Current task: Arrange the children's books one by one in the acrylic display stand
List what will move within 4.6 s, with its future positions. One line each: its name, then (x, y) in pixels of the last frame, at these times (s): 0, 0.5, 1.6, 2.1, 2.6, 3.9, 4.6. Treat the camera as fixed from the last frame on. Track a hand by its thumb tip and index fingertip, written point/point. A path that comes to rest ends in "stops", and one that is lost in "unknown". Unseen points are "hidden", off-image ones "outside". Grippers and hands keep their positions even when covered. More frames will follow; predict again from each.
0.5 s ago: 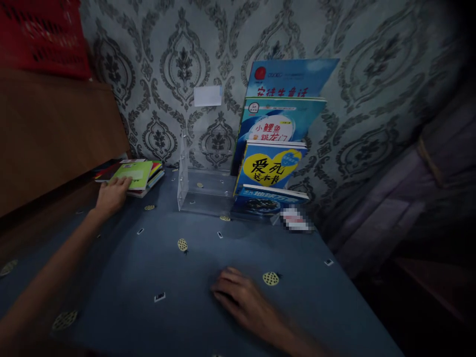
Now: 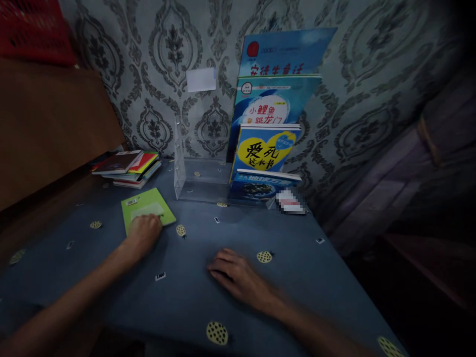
green book with girl on cover: (147, 211) (179, 251) (218, 267) stops
left hand: (150, 223)/(153, 220) (230, 290)/(238, 289) (192, 248)/(193, 244) (190, 249)/(194, 243) (190, 246)/(193, 237) (186, 237)/(189, 227) (229, 305)/(233, 269)
right hand: (209, 273)/(206, 276) (227, 246)/(217, 241) (238, 239)/(232, 230) (199, 275)/(200, 241) (239, 260)/(235, 236) (220, 253)/(210, 237) (239, 242)/(227, 235)

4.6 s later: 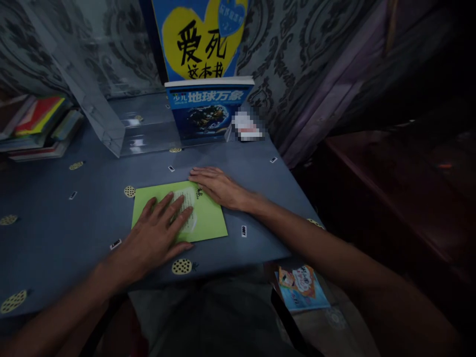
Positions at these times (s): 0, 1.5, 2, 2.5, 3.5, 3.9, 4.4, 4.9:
green book with girl on cover: (179, 213) (175, 210) (174, 184) (187, 197) (188, 202) (189, 202) (189, 198) (178, 189)
left hand: (192, 242)/(194, 211) (175, 237)/(205, 219) (150, 193)/(162, 171) (160, 180)/(157, 179) (154, 180)/(162, 177) (180, 184)/(184, 175) (210, 241)/(224, 218) (169, 227)/(184, 221)
right hand: (197, 184)/(185, 180) (200, 173)/(199, 182) (219, 149)/(202, 171) (206, 168)/(209, 171) (170, 191)/(165, 173) (204, 170)/(194, 162) (204, 173)/(193, 163) (212, 164)/(202, 158)

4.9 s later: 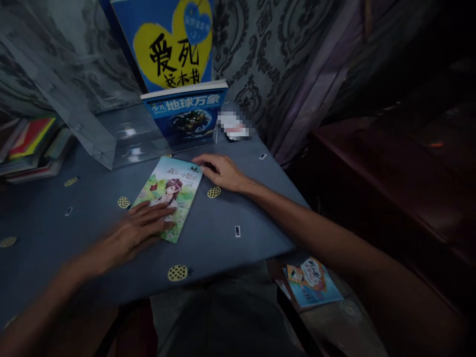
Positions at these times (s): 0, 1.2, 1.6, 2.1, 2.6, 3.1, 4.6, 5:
green book with girl on cover: (168, 196) (161, 195) (162, 195) (162, 195) (162, 195) (156, 194) stops
left hand: (161, 235)/(177, 227) (198, 191)/(194, 189) (196, 190)/(194, 189) (197, 190)/(195, 190) (191, 203)/(190, 192) (155, 239)/(150, 208) (133, 242)/(151, 229) (142, 203)/(148, 193)
right hand: (201, 168)/(191, 163) (202, 167)/(192, 167) (202, 168)/(192, 169) (202, 169)/(192, 171) (194, 197)/(188, 191) (191, 184)/(187, 182) (162, 239)/(149, 234) (159, 245)/(150, 241)

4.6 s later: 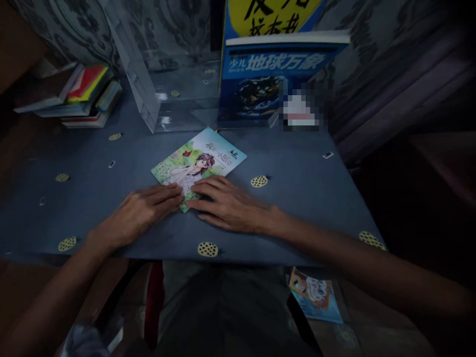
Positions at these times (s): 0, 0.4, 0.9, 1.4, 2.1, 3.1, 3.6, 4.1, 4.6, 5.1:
green book with girl on cover: (198, 169) (200, 170) (197, 177) (199, 179) (230, 190) (234, 188) (253, 152) (270, 83) outside (272, 47)
left hand: (172, 209)/(189, 201) (185, 174)/(188, 164) (204, 143)/(194, 143) (205, 138)/(201, 138) (212, 150)/(201, 135) (220, 150)/(209, 149) (245, 108)/(230, 112) (253, 25)/(239, 32) outside outside
right hand: (199, 214)/(187, 205) (197, 219)/(186, 213) (228, 172)/(227, 163) (229, 166)/(246, 132) (252, 158)/(248, 151) (243, 158)/(248, 138) (282, 123)/(270, 130) (323, 32)/(303, 60) outside (322, 10)/(304, 45)

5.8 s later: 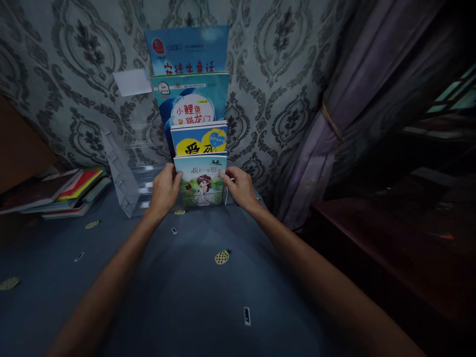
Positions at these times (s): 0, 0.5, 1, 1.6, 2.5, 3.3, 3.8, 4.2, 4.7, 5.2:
left hand: (180, 173)/(178, 175) (183, 180)/(183, 180) (182, 181)/(182, 181) (182, 182)/(184, 181) (181, 183)/(182, 181) (178, 183)/(182, 174) unknown
right hand: (219, 172)/(221, 180) (221, 172)/(221, 177) (222, 175)/(222, 170) (223, 176)/(219, 173) (223, 177)/(220, 173) (223, 177)/(223, 171) (224, 179)/(224, 171) (224, 180)/(224, 172) (224, 178)/(230, 162) (173, 232)/(146, 215)

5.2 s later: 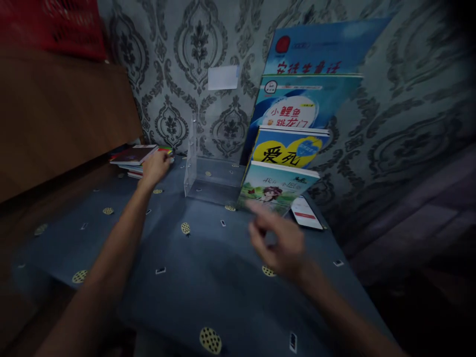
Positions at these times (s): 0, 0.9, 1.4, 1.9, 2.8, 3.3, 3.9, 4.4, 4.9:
dark brown glossy book: (132, 155) (133, 155) (140, 193) (193, 254) (198, 266) (181, 273) (179, 271) (180, 268) (187, 260)
left hand: (170, 160)/(171, 161) (133, 165)/(136, 163) (147, 202)/(149, 204) (229, 276)/(232, 275) (182, 246)/(182, 239) (182, 247)/(189, 242) (182, 245)/(181, 236) (180, 242)/(181, 233) (196, 266)/(206, 255)
right hand: (250, 225)/(242, 202) (221, 263)/(212, 266) (220, 262)/(211, 263) (233, 242)/(222, 235) (226, 252)/(219, 249) (199, 288)/(192, 291) (199, 235)/(185, 229) (210, 260)/(202, 252) (204, 238)/(196, 223)

